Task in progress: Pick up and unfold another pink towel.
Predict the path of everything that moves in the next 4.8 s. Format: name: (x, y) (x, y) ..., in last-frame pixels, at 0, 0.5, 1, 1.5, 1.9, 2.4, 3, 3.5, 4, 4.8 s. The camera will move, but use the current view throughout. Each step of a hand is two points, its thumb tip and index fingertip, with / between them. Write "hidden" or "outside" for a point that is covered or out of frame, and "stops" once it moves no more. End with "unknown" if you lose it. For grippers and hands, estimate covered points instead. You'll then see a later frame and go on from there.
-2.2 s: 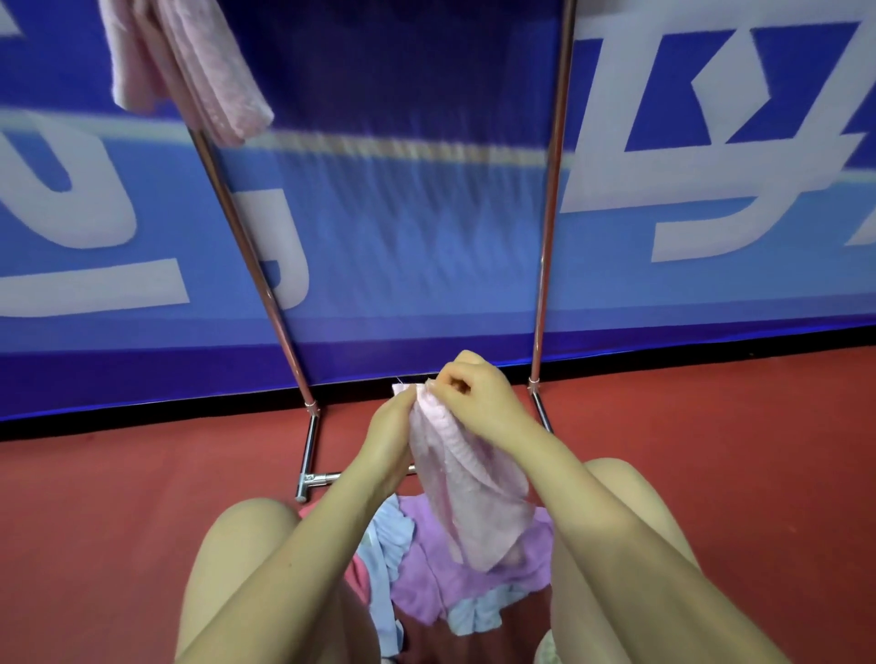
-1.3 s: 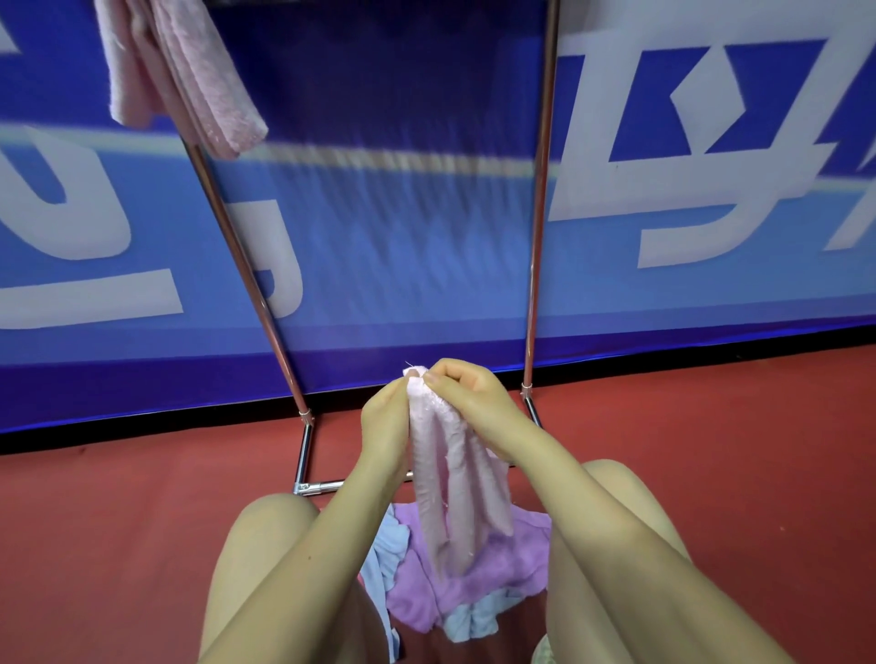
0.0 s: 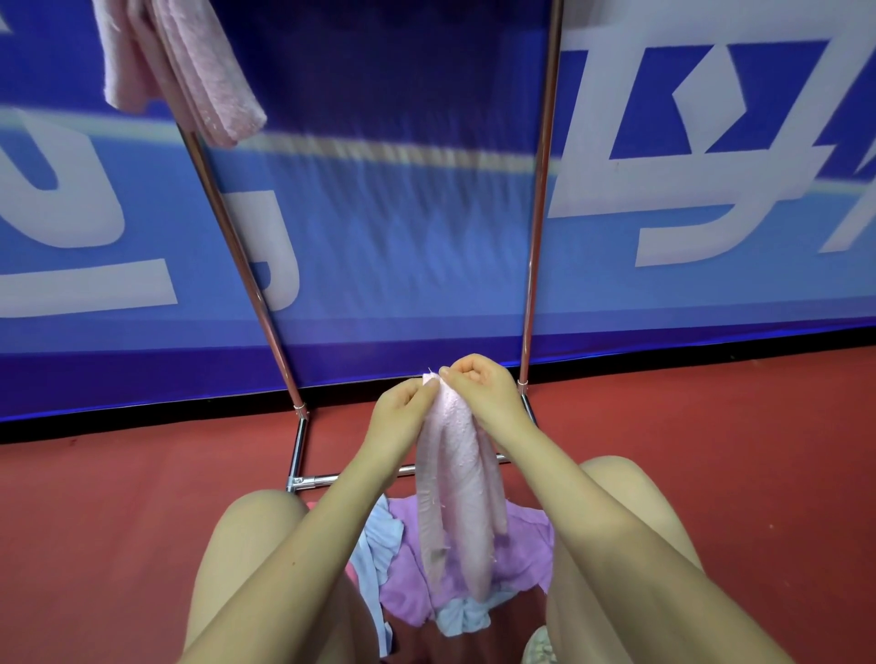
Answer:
pale pink towel: (458, 482) (419, 465) (393, 494) (420, 467) (454, 472) (450, 465) (430, 459) (466, 445) (458, 479) (443, 442)
left hand: (436, 375)/(426, 406) (404, 371)/(404, 392) (345, 352)/(357, 365) (322, 368)/(331, 395) (349, 374)/(351, 397) (336, 368)/(351, 383) (329, 360)/(339, 377) (324, 367)/(339, 384) (371, 397)/(372, 398) (406, 352)/(426, 357)
right hand: (441, 369)/(447, 376) (417, 424)/(431, 439) (454, 525)/(461, 538) (537, 432)/(546, 413) (570, 419)/(575, 420) (555, 431)/(557, 432) (541, 443)/(556, 440) (571, 370)/(565, 373) (544, 362)/(536, 366) (450, 365)/(436, 342)

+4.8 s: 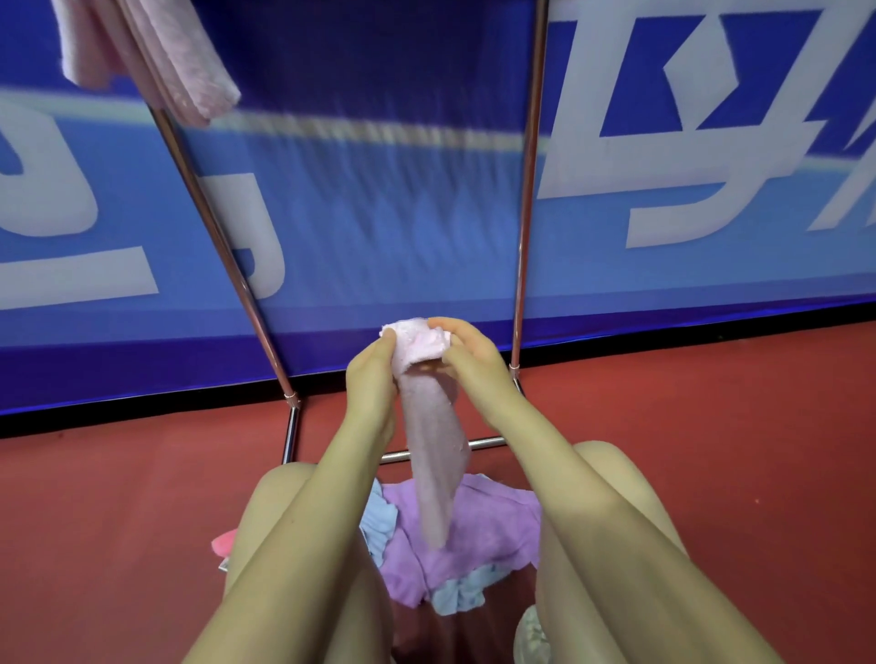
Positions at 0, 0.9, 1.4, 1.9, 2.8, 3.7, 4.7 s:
pale pink towel: (433, 427) (444, 450) (438, 451) (411, 454) (453, 430) (443, 418) (444, 426)
left hand: (393, 337)/(414, 343) (428, 347)/(447, 356) (431, 357)/(443, 372) (401, 352)/(401, 370) (393, 333)/(391, 371) (414, 344)/(425, 362) (420, 342)/(447, 349)
right hand: (438, 350)/(424, 326) (437, 350)/(447, 353) (444, 359)/(441, 356) (458, 406)/(465, 399) (496, 350)/(500, 351) (460, 344)/(449, 346) (450, 360)/(449, 359)

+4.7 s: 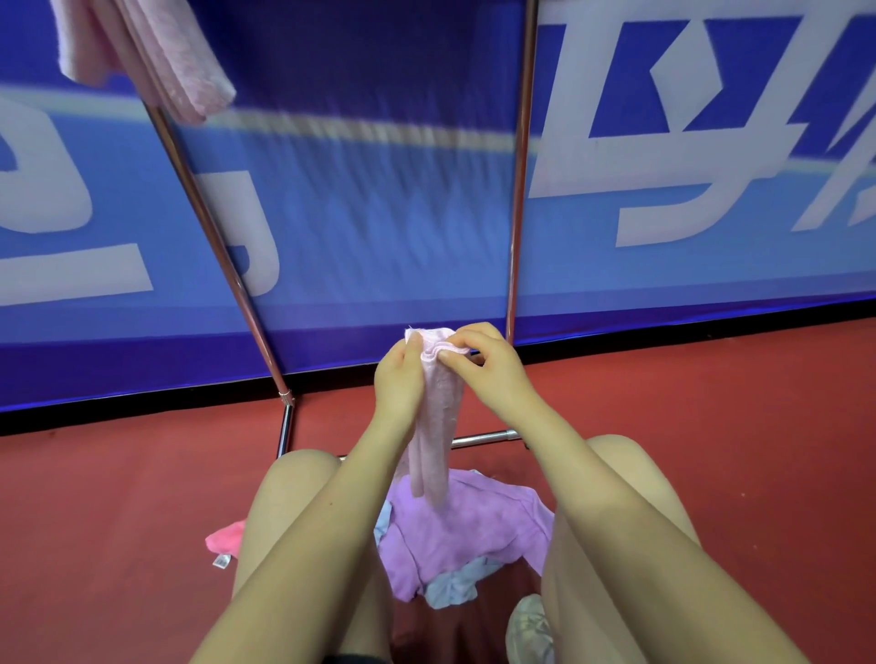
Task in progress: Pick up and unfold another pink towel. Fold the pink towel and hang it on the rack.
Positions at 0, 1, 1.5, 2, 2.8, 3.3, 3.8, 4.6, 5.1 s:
pale pink towel: (435, 418) (433, 400) (415, 412) (415, 424) (386, 202) (325, 112) (281, 25) (303, 82) (269, 60)
left hand: (412, 336)/(438, 342) (420, 335)/(438, 340) (355, 312)/(378, 313) (280, 350)/(292, 365) (246, 34)/(251, 53) outside outside outside outside
right hand: (441, 353)/(441, 352) (457, 352)/(476, 349) (418, 438)/(416, 427) (391, 416)/(388, 422) (268, 64)/(310, 110) outside outside outside outside

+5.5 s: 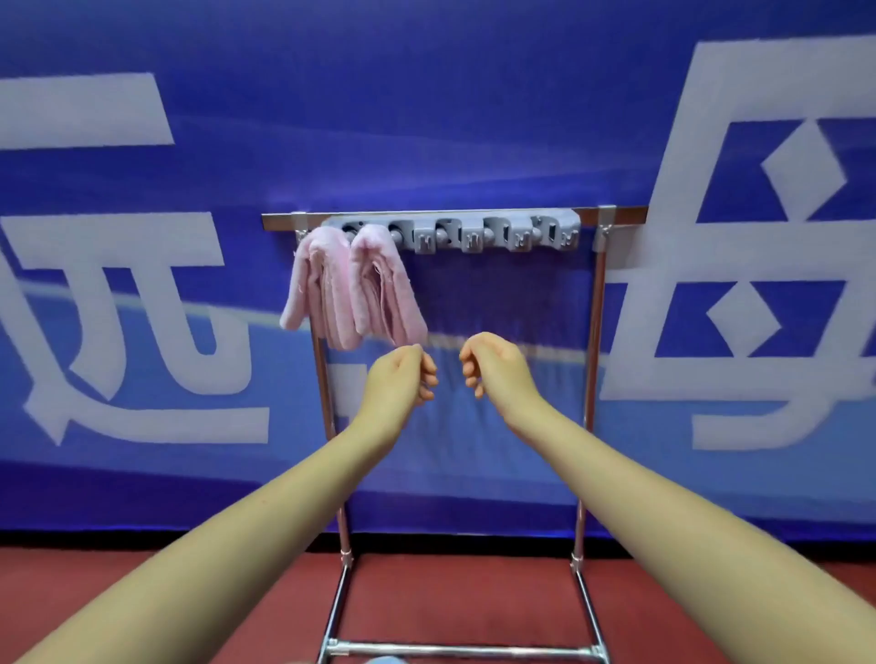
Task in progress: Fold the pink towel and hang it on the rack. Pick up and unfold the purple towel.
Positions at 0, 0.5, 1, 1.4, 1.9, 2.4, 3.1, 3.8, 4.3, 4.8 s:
purple towel: outside outside outside outside outside (513, 639) outside outside outside outside
left hand: (412, 354)/(431, 372) (471, 606)/(488, 623) outside outside (493, 661)/outside (485, 578)/(485, 596) (513, 612)/(527, 623) (395, 542)/(402, 554) (424, 549)/(433, 570) (425, 560)/(441, 574)
right hand: (473, 353)/(463, 361) (540, 617)/(526, 622) outside outside (557, 652)/(565, 662) (565, 600)/(591, 618) (533, 583)/(526, 590) (537, 642)/(574, 645) outside (559, 588)/(581, 612)

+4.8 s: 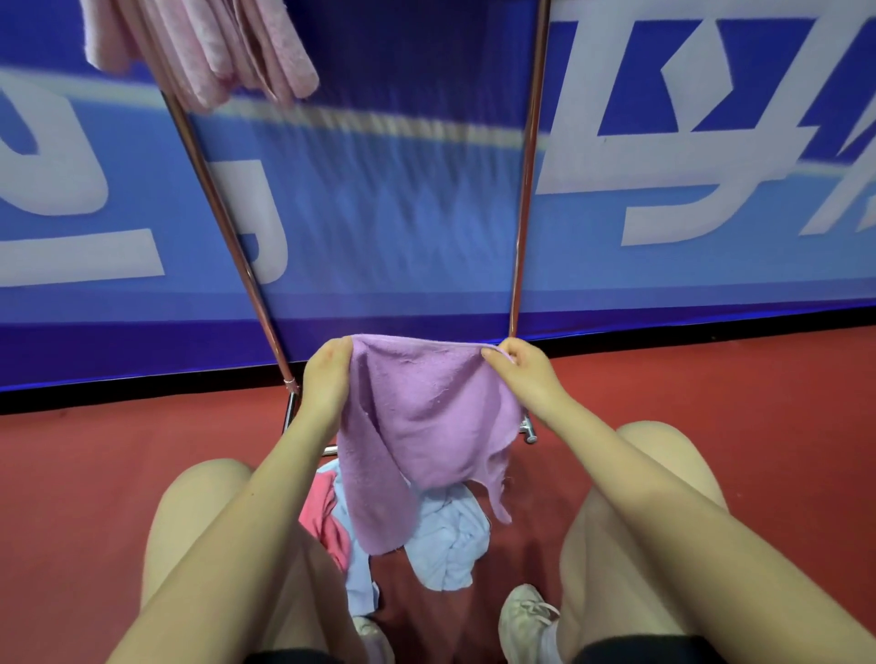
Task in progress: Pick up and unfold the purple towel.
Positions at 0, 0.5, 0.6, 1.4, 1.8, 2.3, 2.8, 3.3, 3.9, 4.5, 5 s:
purple towel: (422, 422) (415, 450) (412, 449) (426, 424) (475, 423) (460, 466) (442, 436) (431, 433) (436, 439) (425, 421) (435, 432)
left hand: (346, 344)/(365, 355) (402, 357)/(415, 366) (399, 358)/(405, 367) (374, 422)/(340, 439) (353, 417)/(343, 435) (376, 358)/(385, 372) (427, 358)/(444, 358) (398, 367)/(413, 369) (424, 361)/(440, 355) (419, 349)/(429, 346) (412, 351)/(426, 340)
right hand: (484, 352)/(503, 366) (402, 369)/(409, 384) (397, 358)/(408, 381) (543, 302)/(535, 310) (609, 319)/(601, 328) (541, 355)/(535, 349) (438, 353)/(428, 341) (430, 335)/(435, 344) (437, 330)/(431, 333) (427, 334)/(425, 343) (420, 337)/(418, 346)

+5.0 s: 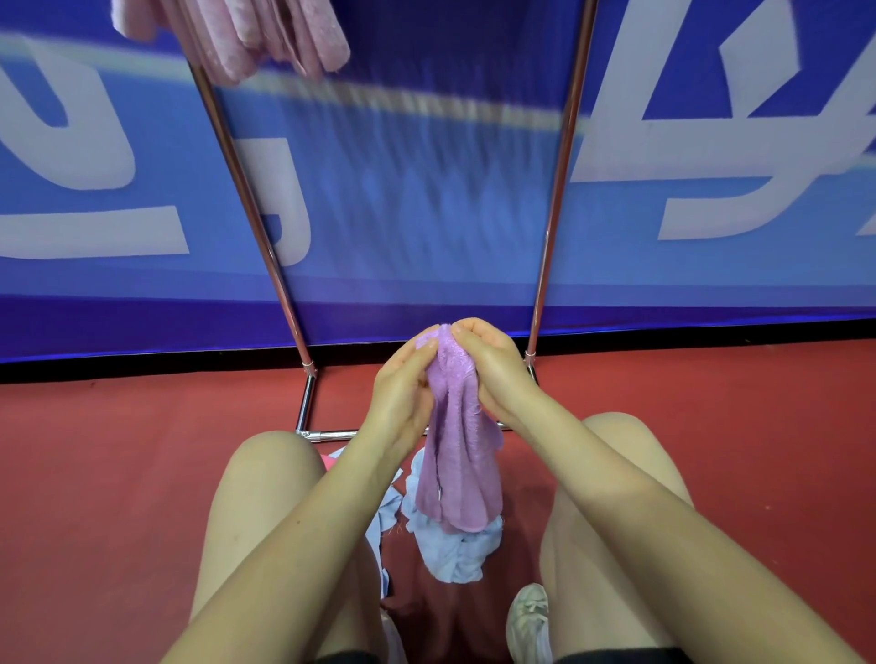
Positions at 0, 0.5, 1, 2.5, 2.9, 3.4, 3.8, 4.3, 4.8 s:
purple towel: (458, 431) (431, 438) (431, 480) (449, 444) (471, 425) (481, 449) (467, 421) (466, 423) (455, 427)
left hand: (436, 344)/(451, 332) (403, 348)/(410, 339) (330, 346)/(333, 336) (326, 367)/(336, 358) (345, 378)/(343, 392) (383, 385)/(393, 387) (430, 353)/(443, 358) (441, 340)/(462, 345) (456, 340)/(474, 346)
right hand: (446, 330)/(442, 339) (438, 435)/(463, 436) (501, 490)/(538, 481) (558, 396)/(566, 401) (578, 357)/(580, 360) (582, 349)/(576, 353) (502, 347)/(493, 344) (475, 330)/(468, 330) (463, 333)/(460, 332)

